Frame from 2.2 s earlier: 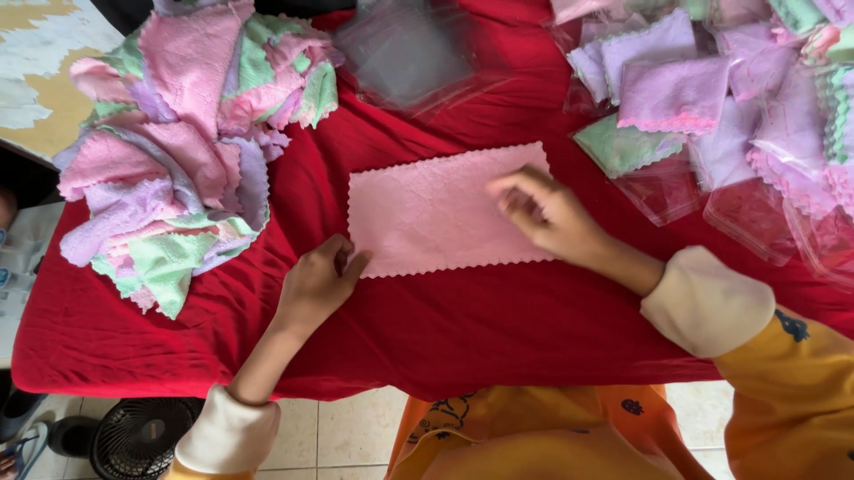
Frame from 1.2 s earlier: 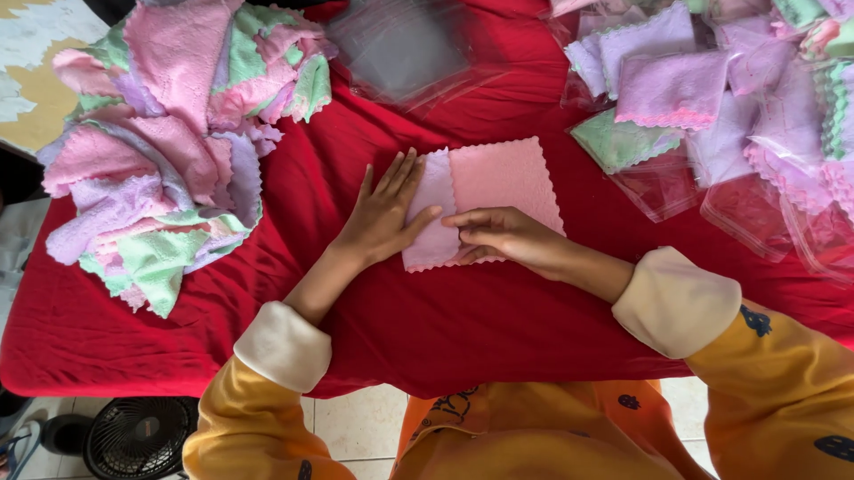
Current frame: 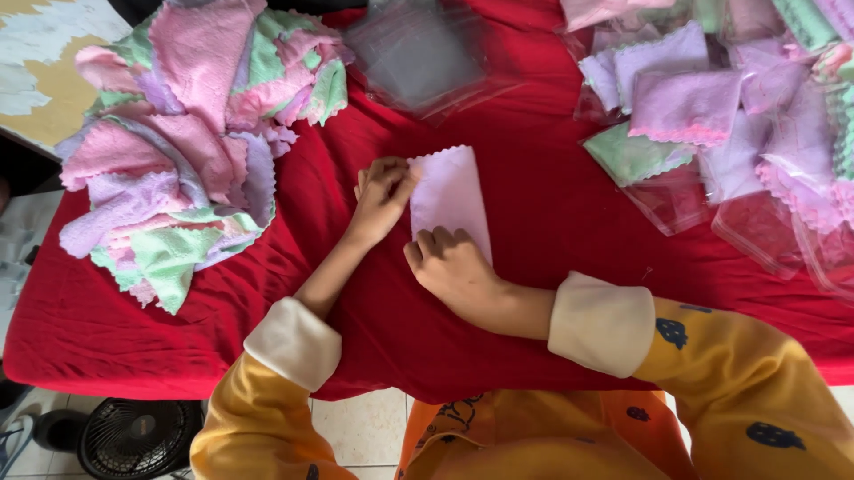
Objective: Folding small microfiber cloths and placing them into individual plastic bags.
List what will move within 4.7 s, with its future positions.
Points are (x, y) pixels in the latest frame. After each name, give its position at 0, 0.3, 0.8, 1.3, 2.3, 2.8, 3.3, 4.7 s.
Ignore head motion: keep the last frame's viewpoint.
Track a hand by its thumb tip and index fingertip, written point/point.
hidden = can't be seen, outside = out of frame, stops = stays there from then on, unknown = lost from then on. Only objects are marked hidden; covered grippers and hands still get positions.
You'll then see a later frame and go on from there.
pink and lilac microfiber cloth: (448, 203) (444, 205) (446, 220) (452, 220) (474, 246) (470, 222) (452, 227) (476, 221)
left hand: (417, 173)/(419, 182) (416, 183)/(410, 170) (433, 206)/(431, 167) (460, 235)/(434, 167) (468, 320)/(469, 252) (445, 198)/(446, 214) (444, 195)/(438, 209) (444, 111)/(435, 84)
right hand: (437, 250)/(430, 258) (418, 255)/(426, 264) (432, 217)/(442, 171) (455, 280)/(465, 200) (495, 272)/(482, 258) (486, 204)/(482, 206) (452, 236)/(438, 187) (510, 190)/(498, 152)

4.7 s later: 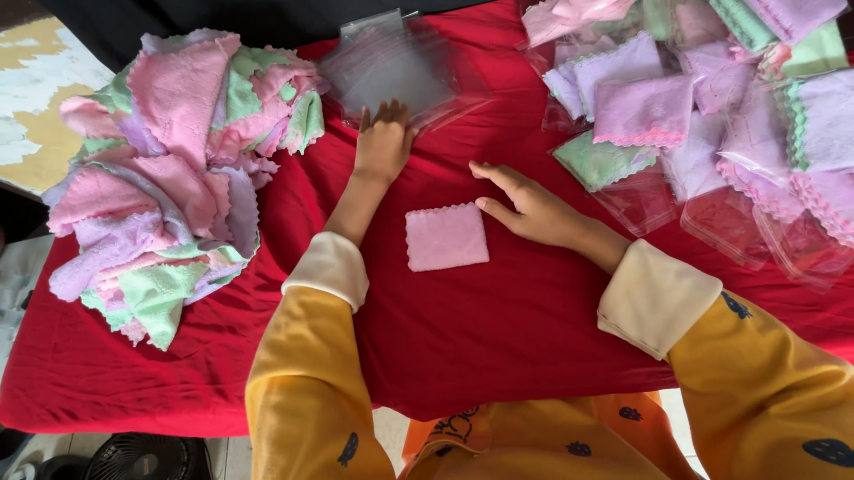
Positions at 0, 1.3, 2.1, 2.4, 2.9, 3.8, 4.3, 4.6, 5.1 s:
pink and lilac microfiber cloth: (447, 237) (447, 237) (447, 237) (447, 237) (439, 231) (449, 159) (460, 154) (488, 191) (513, 202)
clear plastic bag: (398, 83) (472, 202) (510, 316) (491, 272) (497, 267) (481, 254) (478, 246) (486, 248) (472, 255)
left hand: (419, 130)/(409, 105) (446, 208)/(445, 169) (416, 303)/(362, 277) (485, 286)/(510, 287) (478, 246)/(507, 260) (477, 257)/(495, 251) (470, 259)/(492, 234) (471, 261)/(483, 232) (464, 250)/(482, 218)
right hand: (482, 203)/(468, 168) (476, 192)/(472, 174) (483, 289)/(489, 313) (442, 193)/(419, 190) (454, 241)/(456, 228) (468, 167)/(444, 74) (476, 158)/(461, 66) (513, 192)/(464, 119) (540, 204)/(511, 194)

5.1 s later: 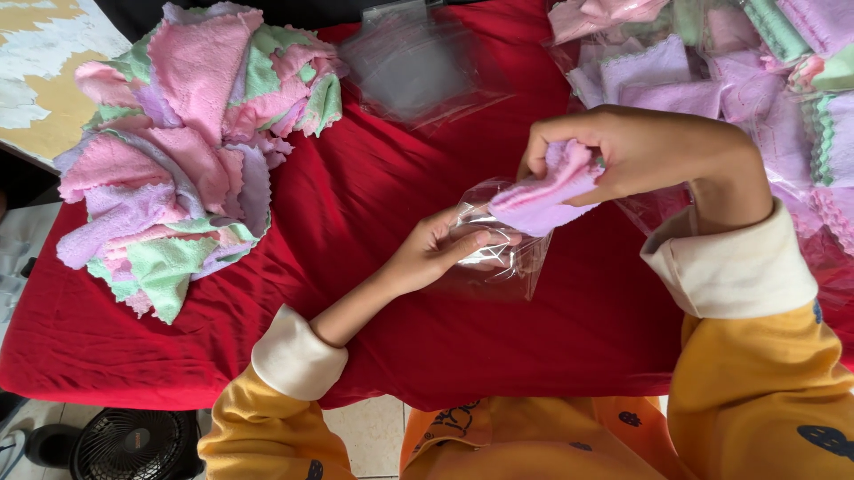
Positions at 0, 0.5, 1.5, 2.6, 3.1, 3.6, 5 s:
pink and lilac microfiber cloth: (547, 191) (543, 198) (537, 210) (522, 220) (505, 206) (484, 216) (467, 237)
clear plastic bag: (494, 245) (494, 256) (480, 260) (468, 265) (459, 258) (457, 245) (463, 236)
left hand: (486, 239)/(506, 209) (496, 244)/(511, 218) (489, 244)/(505, 207) (480, 240)/(492, 200) (469, 224)/(485, 196) (461, 212)/(473, 188) (471, 230)/(474, 165)
right hand: (567, 197)/(538, 186) (524, 205)/(522, 175) (514, 213)/(500, 195) (490, 228)/(468, 175) (494, 201)/(456, 137) (472, 201)/(463, 174) (478, 231)/(464, 220)

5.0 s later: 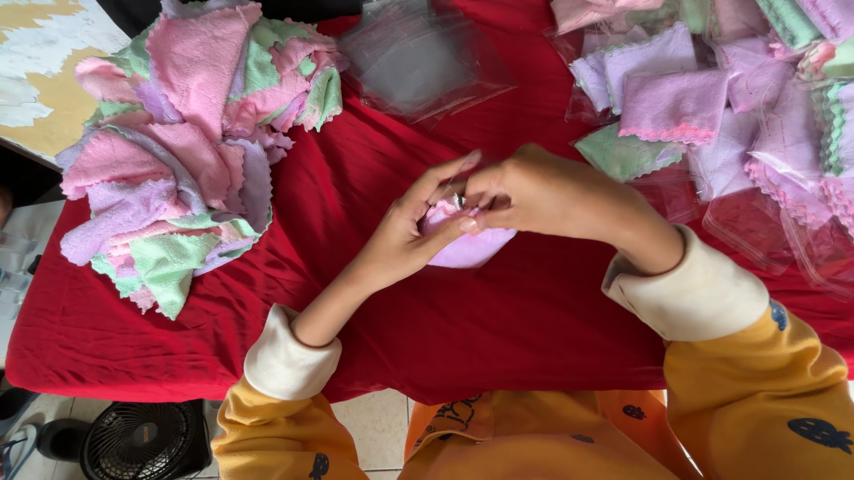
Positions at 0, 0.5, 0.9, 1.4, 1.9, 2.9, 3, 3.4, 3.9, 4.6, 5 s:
pink and lilac microfiber cloth: (467, 229) (458, 214) (468, 217) (465, 233) (458, 137) (429, 144) (429, 145) (443, 165) (429, 174) stops
clear plastic bag: (464, 229) (463, 212) (472, 212) (469, 225) (466, 135) (448, 150) (448, 152) (459, 165) (442, 180) stops
left hand: (472, 223)/(474, 157) (462, 223)/(464, 183) (470, 231)/(470, 182) (474, 240)/(477, 175) (438, 194)/(442, 145) (426, 187)/(430, 170) (429, 183)/(437, 161) (424, 157)/(425, 146) (423, 176)/(423, 140) (435, 200)/(429, 151) (402, 164)/(389, 132)
right hand: (479, 224)/(465, 213) (482, 206)/(477, 192) (486, 244)/(490, 216) (494, 259)/(479, 240) (484, 156)/(471, 130) (465, 150)/(455, 155) (469, 148)/(460, 155) (467, 155)/(460, 157) (444, 185)/(433, 138) (447, 214)/(438, 165) (464, 170)/(460, 141)

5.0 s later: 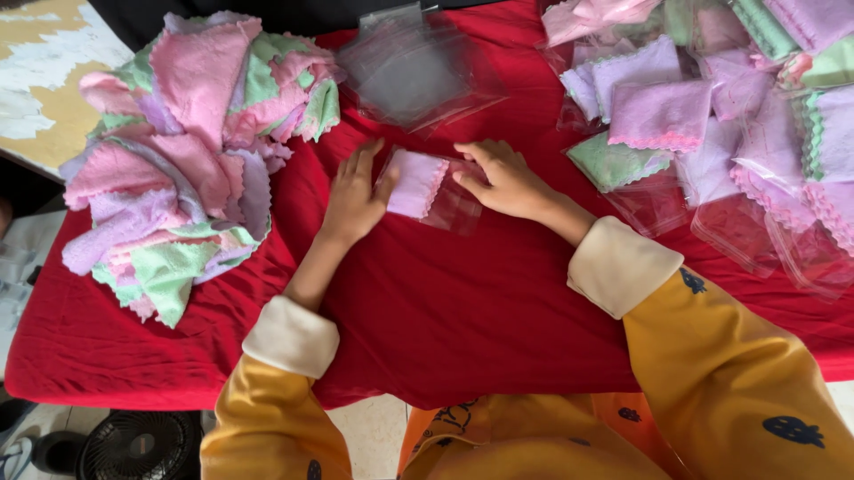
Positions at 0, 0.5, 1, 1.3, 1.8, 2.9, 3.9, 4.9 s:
pink and lilac microfiber cloth: (415, 184) (444, 187) hidden hidden hidden hidden hidden hidden
clear plastic bag: (431, 189) (460, 195) hidden hidden hidden hidden hidden hidden
pink and lilac microfiber cloth: (113, 173) (113, 173) (113, 173) (111, 168) (90, 168) (475, 256) (477, 225) (458, 200)
left hand: (398, 172)/(385, 141) (425, 190)/(407, 142) (353, 175)/(324, 135) (178, 170)/(194, 187) (116, 138)/(99, 128) (432, 238)/(425, 191) (375, 194)/(375, 181) (447, 209)/(423, 169)
right hand: (458, 178)/(455, 149) (472, 179)/(475, 166) (616, 9)/outside (581, 27)/outside (535, 53)/(525, 37) (537, 184)/(519, 190) (546, 158)/(532, 147) (455, 208)/(466, 163)

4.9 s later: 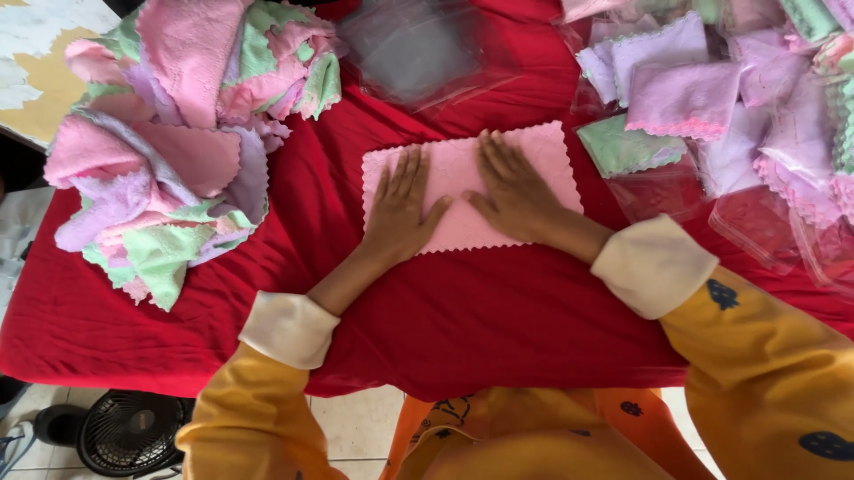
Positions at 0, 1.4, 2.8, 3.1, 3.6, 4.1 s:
pink and lilac microfiber cloth: (467, 189) (476, 191) (496, 189) (464, 179) (453, 184) (453, 186)
left hand: (453, 197)/(428, 154) (399, 224)/(387, 223) (474, 240)/(474, 174) (423, 140)/(445, 156) (425, 150)/(422, 153) (415, 157)/(416, 120)
right hand: (462, 196)/(474, 148) (508, 182)/(494, 168) (559, 226)/(568, 207) (463, 213)/(449, 201) (448, 231)/(444, 237) (429, 201)/(427, 178)

